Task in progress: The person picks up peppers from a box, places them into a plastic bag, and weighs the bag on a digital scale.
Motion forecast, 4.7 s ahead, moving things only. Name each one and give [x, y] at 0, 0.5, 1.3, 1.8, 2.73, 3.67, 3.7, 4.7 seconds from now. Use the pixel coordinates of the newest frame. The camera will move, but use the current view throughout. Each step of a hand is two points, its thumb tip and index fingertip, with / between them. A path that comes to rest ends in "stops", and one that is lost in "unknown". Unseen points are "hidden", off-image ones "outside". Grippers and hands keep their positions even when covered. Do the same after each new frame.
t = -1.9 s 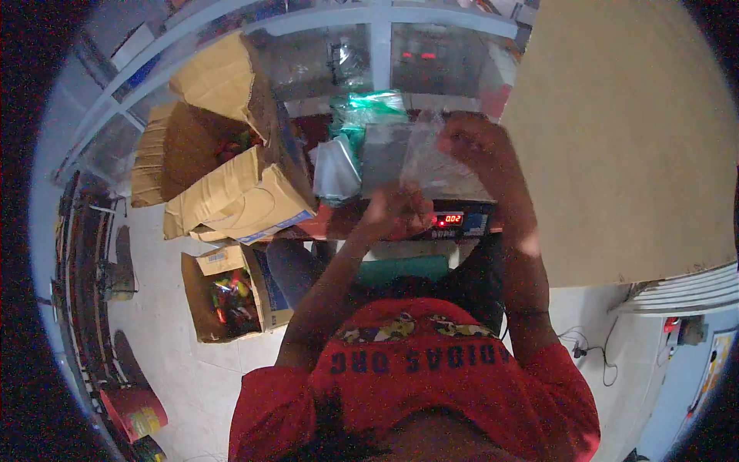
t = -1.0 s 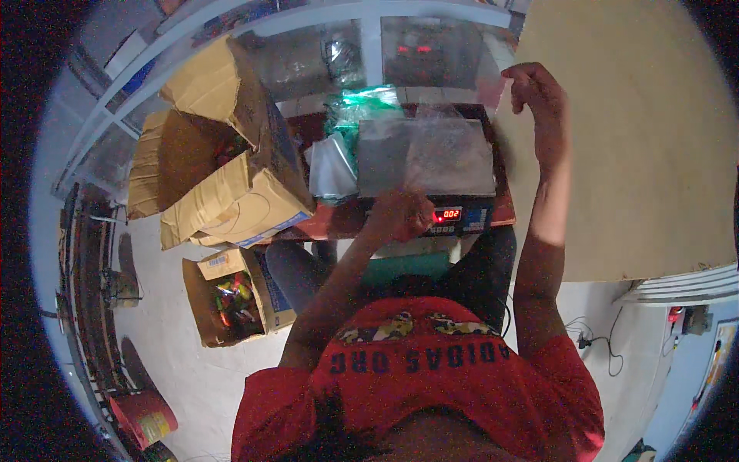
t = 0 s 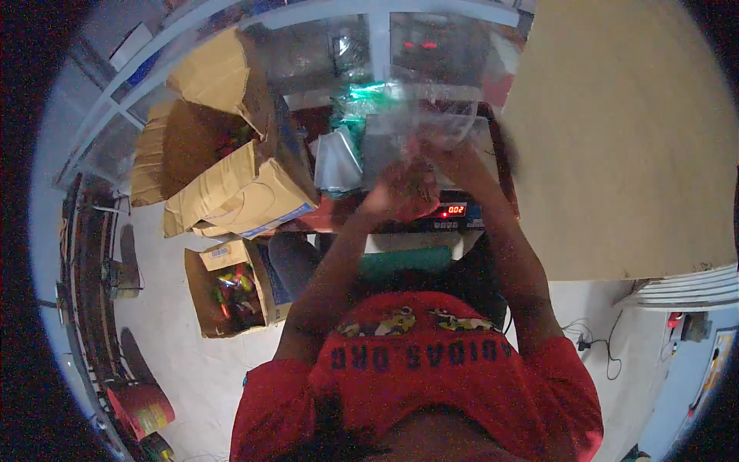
clear plastic bag of peppers: [420, 167] [422, 157] [418, 177] [418, 186] [406, 195] [379, 207] [380, 206] [378, 192]
left hand: [421, 181]/[424, 169] [424, 135]/[427, 118] [418, 191]/[422, 175] [436, 181]/[436, 173] [410, 171]/[415, 174] [388, 190]/[393, 180] [388, 189]/[393, 179] [386, 168]/[399, 151]
right hand: [422, 158]/[418, 143] [421, 180]/[418, 150] [413, 171]/[394, 146] [410, 161]/[397, 148] [502, 96]/[501, 94] [421, 204]/[430, 204] [423, 203]/[433, 203] [490, 159]/[489, 150]

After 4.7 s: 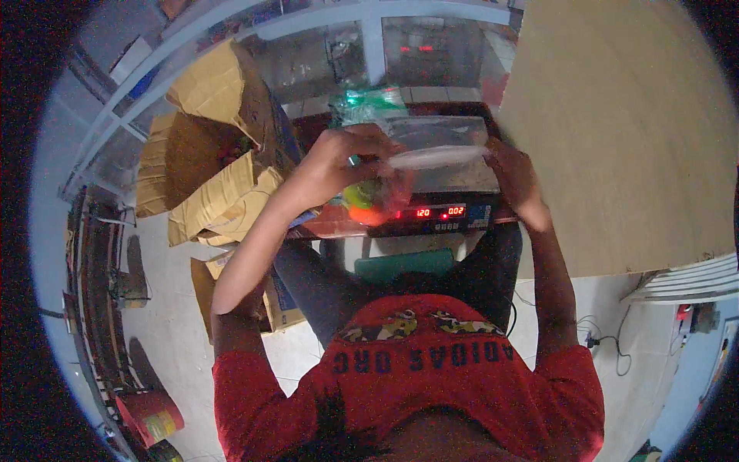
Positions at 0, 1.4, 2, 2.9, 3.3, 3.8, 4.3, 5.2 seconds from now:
clear plastic bag of peppers: [376, 195] [373, 166] [406, 194] [402, 171] [428, 197] [466, 150] [441, 150] [452, 164]
left hand: [381, 171]/[394, 154] [374, 148]/[390, 133] [412, 160]/[422, 145] [392, 149]/[394, 141] [426, 183]/[429, 169] [449, 124]/[448, 114] [420, 140]/[418, 136] [427, 134]/[429, 122]
right hand: [487, 159]/[486, 151] [452, 191]/[454, 212] [483, 131]/[481, 127] [438, 158]/[438, 149] [460, 144]/[453, 144] [441, 157]/[430, 156] [440, 181]/[439, 172] [452, 150]/[434, 142]

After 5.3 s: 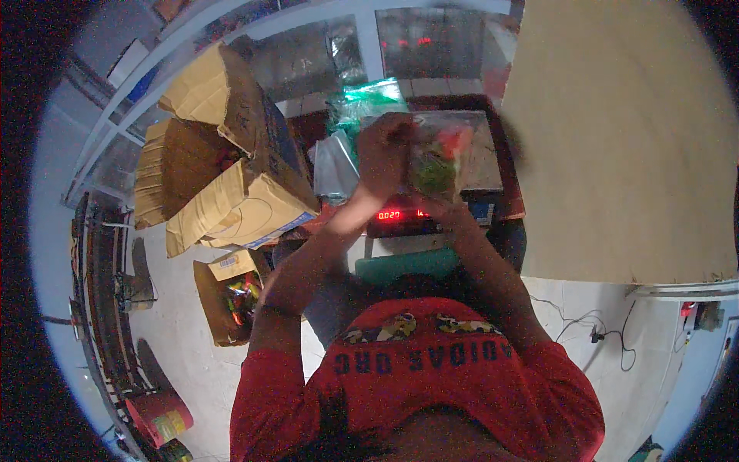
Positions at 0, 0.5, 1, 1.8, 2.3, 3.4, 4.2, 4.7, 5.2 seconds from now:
clear plastic bag of peppers: [438, 163] [419, 147] [437, 212] [455, 168] [431, 195] [417, 180] [460, 212] [443, 152] [419, 169]
left hand: [411, 133]/[411, 124] [400, 143]/[397, 140] [435, 183]/[436, 170] [431, 150]/[424, 139] [422, 176]/[416, 171] [409, 162]/[405, 158] [457, 178]/[452, 165] [420, 152]/[419, 154] [416, 157]/[413, 151]
right hand: [431, 156]/[413, 150] [423, 173]/[417, 176] [453, 153]/[452, 151] [418, 178]/[410, 166] [446, 163]/[450, 157] [423, 174]/[418, 188] [461, 163]/[451, 157] [424, 170]/[418, 175] [426, 152]/[428, 146]

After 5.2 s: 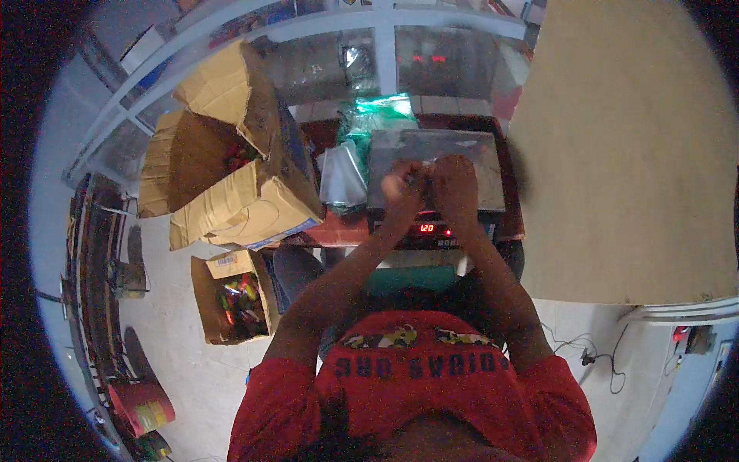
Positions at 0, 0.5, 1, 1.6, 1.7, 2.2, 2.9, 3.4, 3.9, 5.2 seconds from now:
clear plastic bag of peppers: [427, 185] [435, 184] [430, 183] [432, 180] [433, 180] [433, 184] [433, 183] [434, 183] [441, 181] [444, 182]
left hand: [425, 173]/[422, 168] [431, 169]/[427, 166] [425, 169]/[422, 164] [430, 175]/[430, 162] [428, 175]/[428, 161] [427, 174]/[423, 164] [432, 165]/[428, 161] [434, 164]/[427, 161] [439, 161]/[437, 155] [439, 167]/[438, 162]
right hand: [435, 169]/[437, 163] [439, 162]/[446, 161] [434, 164]/[439, 162] [436, 164]/[441, 160] [435, 164]/[440, 161] [436, 165]/[442, 162] [435, 169]/[441, 165] [438, 164]/[445, 157] [448, 161]/[454, 160] [452, 160]/[453, 156]

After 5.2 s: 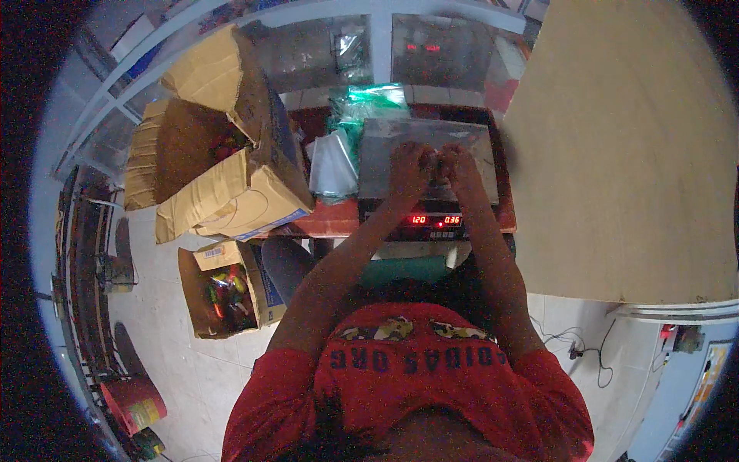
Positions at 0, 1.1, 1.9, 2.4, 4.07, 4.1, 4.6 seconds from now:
clear plastic bag of peppers: [435, 173] [432, 175] [430, 177] [434, 175] [413, 238] [411, 239] [411, 206]
left hand: [431, 158]/[430, 153] [430, 154]/[425, 149] [427, 167]/[427, 151] [428, 168]/[430, 156] [425, 202]/[427, 186] [424, 203]/[426, 188] [398, 171]/[410, 165]
right hand: [443, 151]/[444, 147] [434, 158]/[440, 157] [434, 157]/[439, 156] [442, 157]/[442, 156] [433, 196]/[435, 205] [434, 196]/[435, 205] [474, 175]/[463, 167]

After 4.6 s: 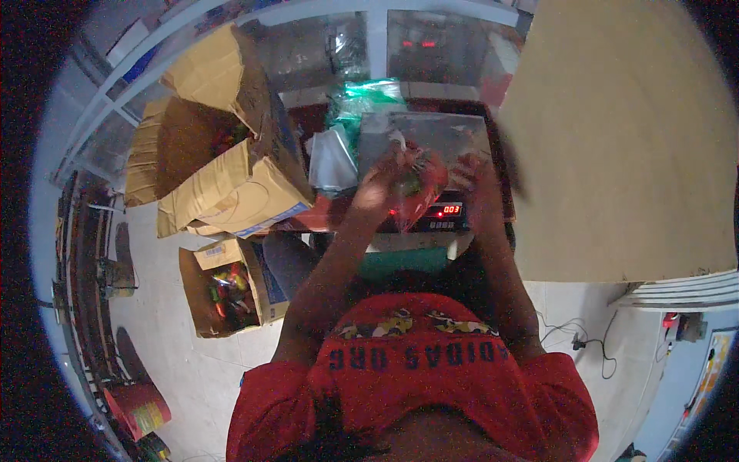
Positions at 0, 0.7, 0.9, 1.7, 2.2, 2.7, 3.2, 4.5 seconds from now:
clear plastic bag of peppers: [416, 181] [386, 182] [335, 206] [230, 288] stops
empty clear plastic bag: hidden hidden hidden hidden hidden [333, 153] [333, 153] [379, 98]
left hand: [400, 159]/[412, 153] [388, 190]/[396, 184] [323, 216]/[339, 205] [228, 292]/[227, 285] [326, 215]/[323, 201] [350, 183]/[341, 170] [339, 170]/[336, 171] [337, 87]/[348, 94]
right hand: [474, 163]/[463, 155] [412, 193]/[415, 173] [411, 205]/[407, 188] [438, 197]/[431, 189] [432, 203]/[425, 197] [438, 208]/[434, 200] [440, 208]/[437, 200] [457, 145]/[461, 123]

